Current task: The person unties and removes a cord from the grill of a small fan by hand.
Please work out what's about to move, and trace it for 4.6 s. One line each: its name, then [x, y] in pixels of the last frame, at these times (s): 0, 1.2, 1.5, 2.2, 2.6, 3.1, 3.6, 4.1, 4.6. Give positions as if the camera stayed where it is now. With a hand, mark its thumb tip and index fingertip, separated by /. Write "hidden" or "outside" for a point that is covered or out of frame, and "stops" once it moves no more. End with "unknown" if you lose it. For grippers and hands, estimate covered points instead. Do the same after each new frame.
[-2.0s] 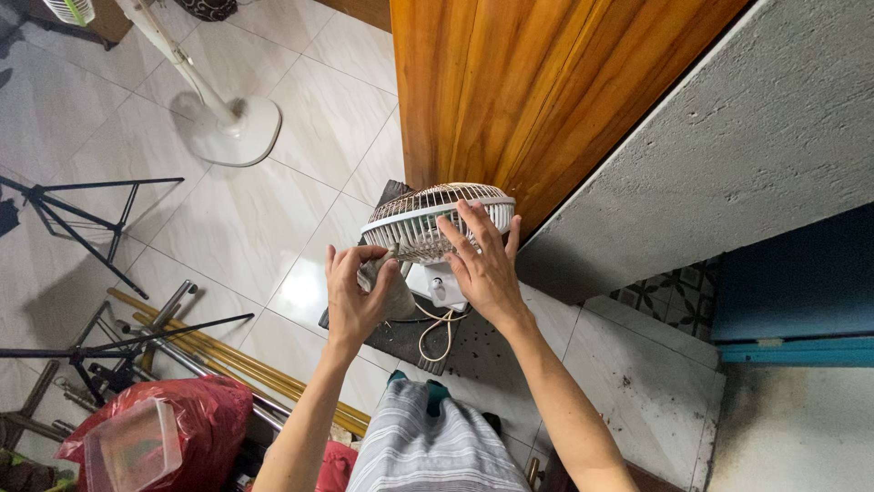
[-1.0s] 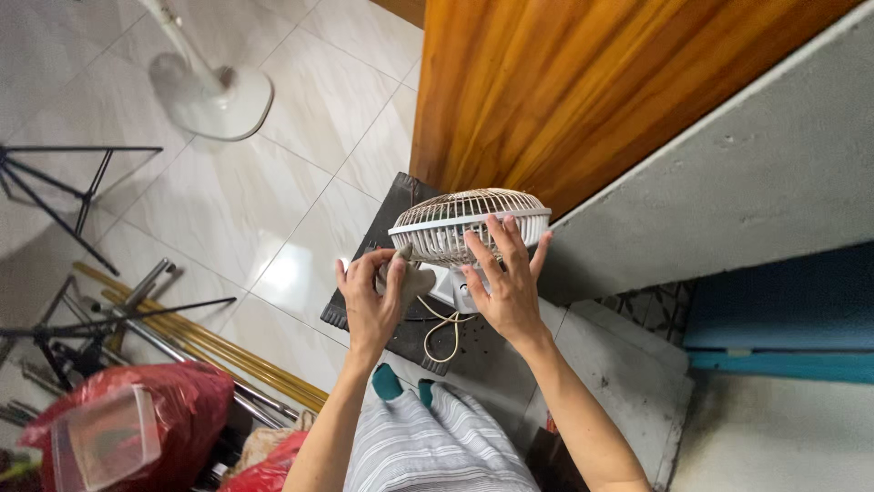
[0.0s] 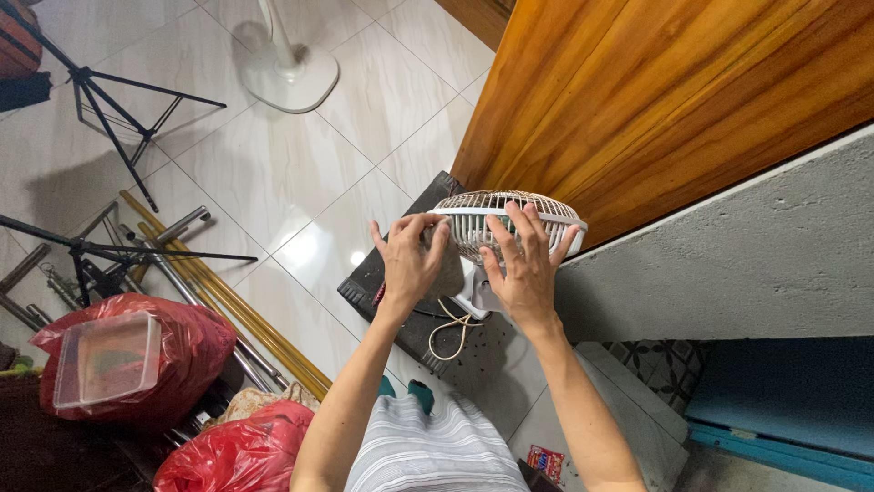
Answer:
gray cleaning cloth: [445, 267] [439, 260] [443, 258] [443, 257] [437, 244] [440, 249] [438, 253] [444, 263] [438, 257]
left hand: [446, 229]/[442, 223] [440, 228]/[435, 225] [442, 230]/[447, 226] [439, 218]/[437, 218] [449, 234]/[441, 226] [449, 232]/[442, 229] [432, 228]/[425, 223] [440, 229]/[434, 224] [429, 215]/[424, 214]

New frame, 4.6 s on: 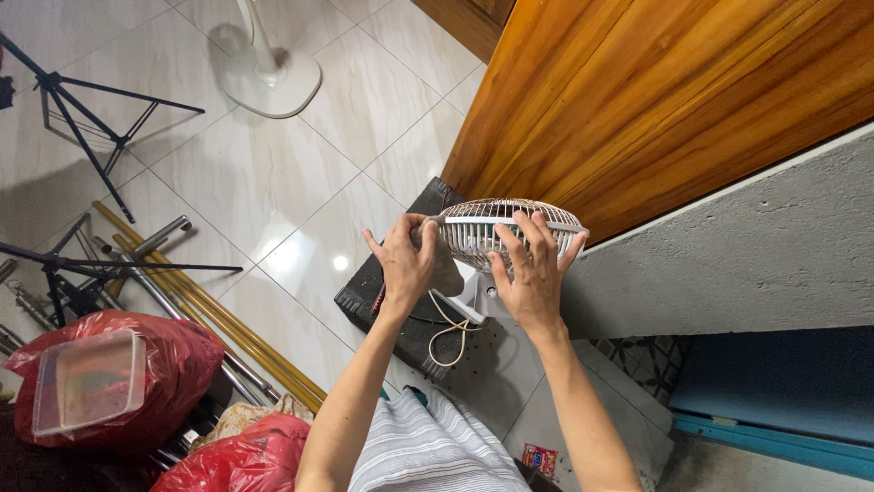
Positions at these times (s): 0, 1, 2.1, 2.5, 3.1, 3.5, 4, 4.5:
left hand: [433, 225]/[426, 223] [449, 234]/[440, 231] [451, 236]/[441, 231] [444, 236]/[436, 236] [449, 250]/[442, 246] [454, 248]/[443, 244] [453, 266]/[446, 259] [461, 255]/[452, 251]

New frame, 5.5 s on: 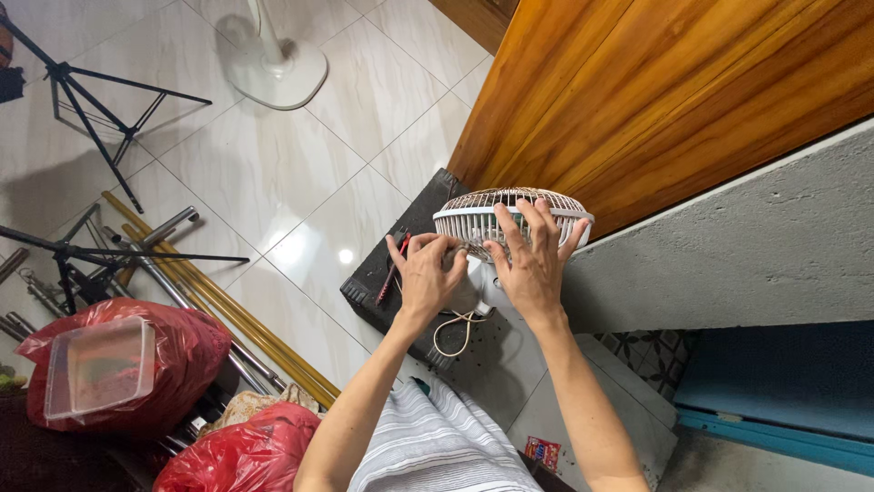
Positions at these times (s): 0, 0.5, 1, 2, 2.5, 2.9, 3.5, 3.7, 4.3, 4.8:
gray cleaning cloth: [457, 284] [464, 274] [454, 283] [459, 270] [440, 268] [434, 245] [440, 242] [438, 253] stops
left hand: [465, 255]/[457, 249] [466, 250]/[456, 246] [463, 256]/[455, 250] [461, 245]/[456, 239] [453, 257]/[446, 252] [446, 232]/[440, 227] [446, 221]/[441, 219] [449, 233]/[444, 229] stops

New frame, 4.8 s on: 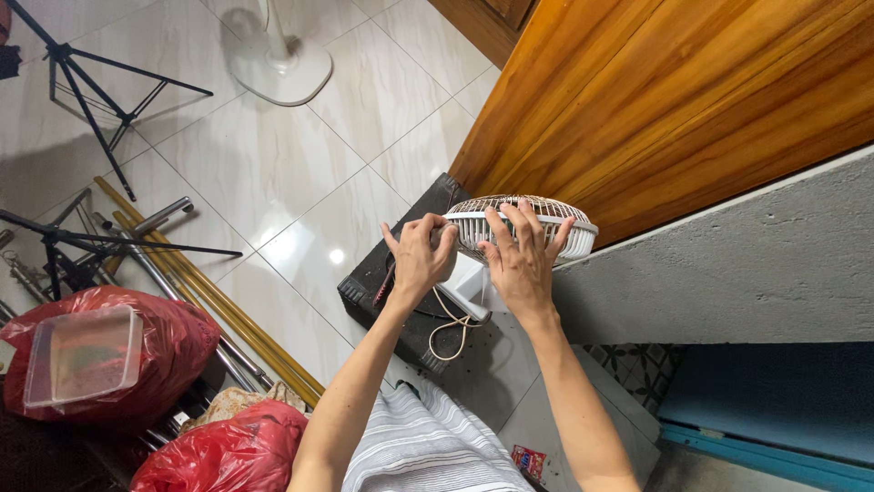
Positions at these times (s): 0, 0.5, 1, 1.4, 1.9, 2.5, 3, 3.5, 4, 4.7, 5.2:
gray cleaning cloth: [442, 250] [450, 267] [454, 287] [444, 249] [453, 273] [443, 252] [436, 263] [435, 281] [429, 283] [444, 269] [433, 273]
left hand: [454, 230]/[446, 226] [451, 233]/[445, 232] [461, 250]/[454, 246] [454, 232]/[450, 229] [460, 262]/[456, 254] [444, 219]/[440, 219] [446, 224]/[442, 221] [448, 233]/[442, 233] [447, 239]/[439, 235] [443, 224]/[439, 222] [439, 229]/[435, 229]

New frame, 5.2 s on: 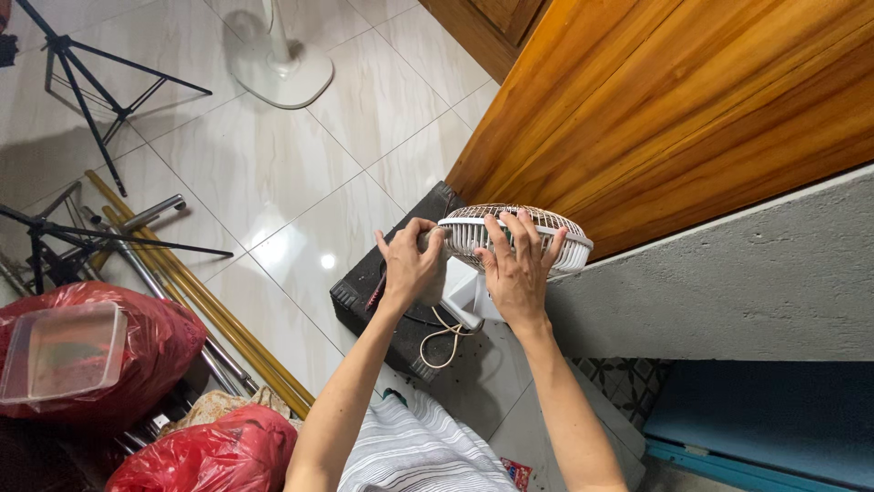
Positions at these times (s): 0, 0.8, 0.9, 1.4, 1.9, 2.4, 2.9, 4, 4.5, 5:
gray cleaning cloth: [432, 276] [433, 251] [442, 268] [433, 264] [441, 256] [425, 280] [436, 262] [430, 278] [435, 259] [438, 278]
left hand: [439, 232]/[434, 232] [445, 231]/[438, 231] [447, 226]/[441, 227] [436, 220]/[426, 224] [449, 222]/[440, 225] [445, 235]/[436, 234] [451, 244]/[443, 242] [446, 231]/[441, 230] [448, 245]/[446, 241] [449, 267]/[448, 262]

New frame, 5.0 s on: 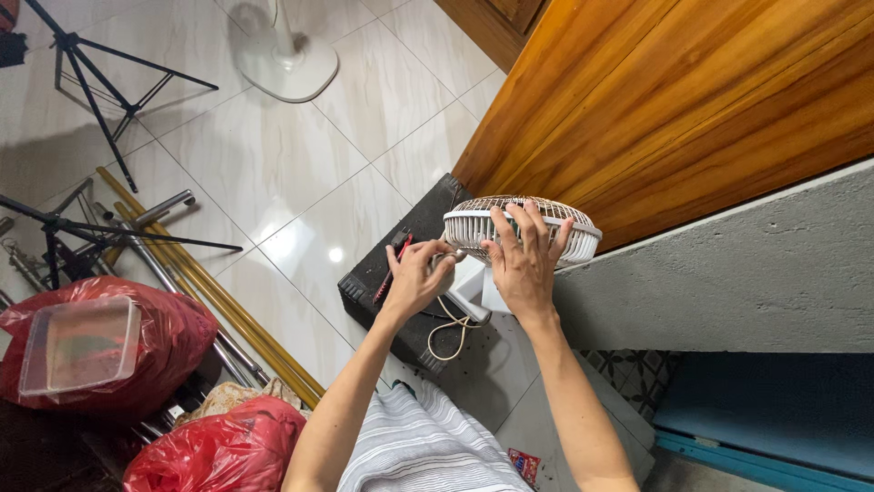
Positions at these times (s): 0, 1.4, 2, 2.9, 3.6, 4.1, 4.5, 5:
gray cleaning cloth: [441, 272] [439, 255] [434, 282] [441, 240] [453, 281] [453, 265] [447, 255] [430, 249]
left hand: [452, 260]/[451, 256] [453, 237]/[450, 234] [455, 230]/[449, 228] [457, 230]/[450, 228] [462, 249]/[455, 245] [463, 243]/[456, 241] [464, 244]/[455, 242] [437, 236]/[431, 234]

